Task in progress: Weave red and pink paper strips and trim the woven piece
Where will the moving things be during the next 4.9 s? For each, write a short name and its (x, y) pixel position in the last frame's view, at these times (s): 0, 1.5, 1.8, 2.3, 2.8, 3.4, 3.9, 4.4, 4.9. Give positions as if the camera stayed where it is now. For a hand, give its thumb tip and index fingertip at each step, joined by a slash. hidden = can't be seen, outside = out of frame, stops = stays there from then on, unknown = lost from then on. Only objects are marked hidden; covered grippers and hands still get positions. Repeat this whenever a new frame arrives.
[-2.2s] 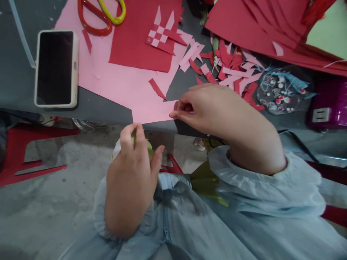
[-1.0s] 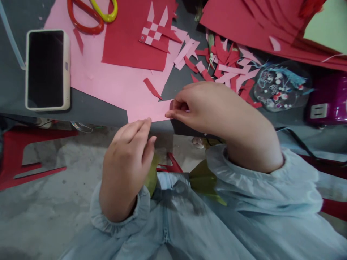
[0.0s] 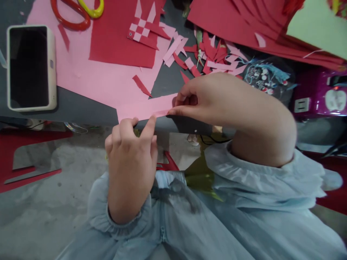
long pink paper strip: (163, 105) (170, 99) (169, 99) (166, 99) stops
left hand: (148, 138)/(155, 117) (162, 149)/(149, 123) (152, 149)/(148, 125) (156, 140)/(147, 119) (152, 136)/(142, 117) (140, 145)/(142, 141) (128, 150)/(133, 168) (130, 151)/(132, 171) (128, 148)/(133, 168)
right hand: (172, 108)/(174, 110) (183, 137)/(162, 116) (169, 140)/(145, 121) (179, 132)/(158, 109) (194, 128)/(171, 103) (171, 138)/(148, 115) (157, 141)/(134, 121) (177, 135)/(156, 114) (195, 130)/(173, 107)

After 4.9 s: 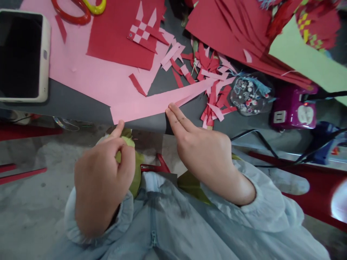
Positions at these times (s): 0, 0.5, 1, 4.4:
left hand: (121, 147)/(125, 168) (120, 146)/(124, 166) (118, 145)/(124, 162) (154, 147)/(162, 145)
right hand: (187, 133)/(168, 110) (196, 134)/(177, 108) (199, 130)/(184, 105) (207, 101)/(202, 101)

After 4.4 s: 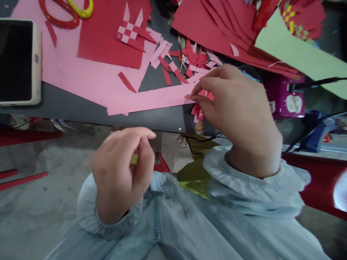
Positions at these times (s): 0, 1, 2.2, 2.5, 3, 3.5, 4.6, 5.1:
long pink paper strip: (156, 98) (153, 101) (151, 104) (150, 105) (150, 105) (152, 106) stops
left hand: (142, 142)/(152, 141) (140, 134)/(135, 115) (145, 135)/(135, 113) (144, 134)/(132, 112) (143, 135)/(136, 114) (138, 137)/(143, 118) (151, 134)/(150, 115) (152, 135)/(156, 116)
right hand: (196, 96)/(192, 97) (154, 104)/(155, 106) (147, 108)/(152, 112) (148, 110)/(151, 114) (147, 110)/(152, 114) (150, 112)/(157, 114) (174, 107)/(177, 108) (173, 107)/(176, 109)

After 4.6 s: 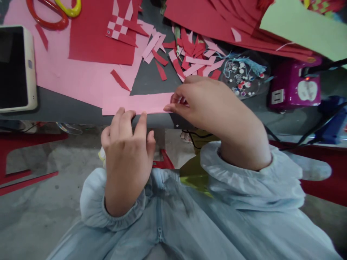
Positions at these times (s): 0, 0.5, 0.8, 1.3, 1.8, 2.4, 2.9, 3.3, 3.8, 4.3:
left hand: (147, 133)/(146, 114) (149, 134)/(152, 114) (155, 135)/(161, 114) (147, 135)/(138, 113) (147, 137)/(136, 113) (145, 136)/(149, 113) (147, 140)/(157, 115) (149, 138)/(156, 113) (159, 136)/(165, 113) (167, 134)/(160, 109)
right hand: (170, 104)/(175, 104) (170, 103)/(174, 105) (169, 103)/(172, 105) (161, 104)/(166, 106) (160, 104)/(166, 108) (160, 106)/(164, 106) (165, 105)/(169, 106) (178, 102)/(179, 108) (180, 102)/(179, 105) (178, 102)/(177, 101)

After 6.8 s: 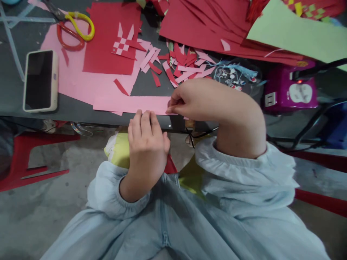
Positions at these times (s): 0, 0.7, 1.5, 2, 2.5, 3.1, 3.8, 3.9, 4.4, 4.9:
left hand: (162, 132)/(153, 113) (164, 135)/(177, 114) (161, 136)/(162, 108) (162, 138)/(171, 113) (164, 140)/(161, 118) (128, 129)/(128, 116) (126, 133)/(122, 117) stops
right hand: (172, 109)/(172, 113) (189, 94)/(199, 107) (190, 93)/(195, 105) (183, 101)/(183, 109) (170, 114)/(174, 118) (173, 111)/(173, 114) (155, 110)/(162, 114) stops

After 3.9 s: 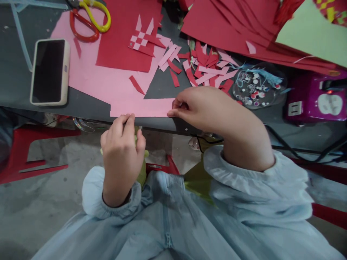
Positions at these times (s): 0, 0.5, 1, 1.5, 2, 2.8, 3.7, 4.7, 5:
left hand: (139, 133)/(135, 115) (139, 134)/(134, 114) (138, 134)/(133, 114) (141, 137)/(140, 115) (143, 137)/(135, 114) (153, 139)/(163, 116) (161, 137)/(176, 115) (167, 137)/(183, 116) (167, 139)/(180, 116)
right hand: (171, 110)/(176, 115) (173, 110)/(175, 115) (173, 109)/(175, 113) (175, 109)/(174, 112) (175, 108)/(175, 111) (175, 107)/(172, 110) (196, 109)/(195, 113) (193, 111)/(195, 117) (193, 109)/(196, 116)

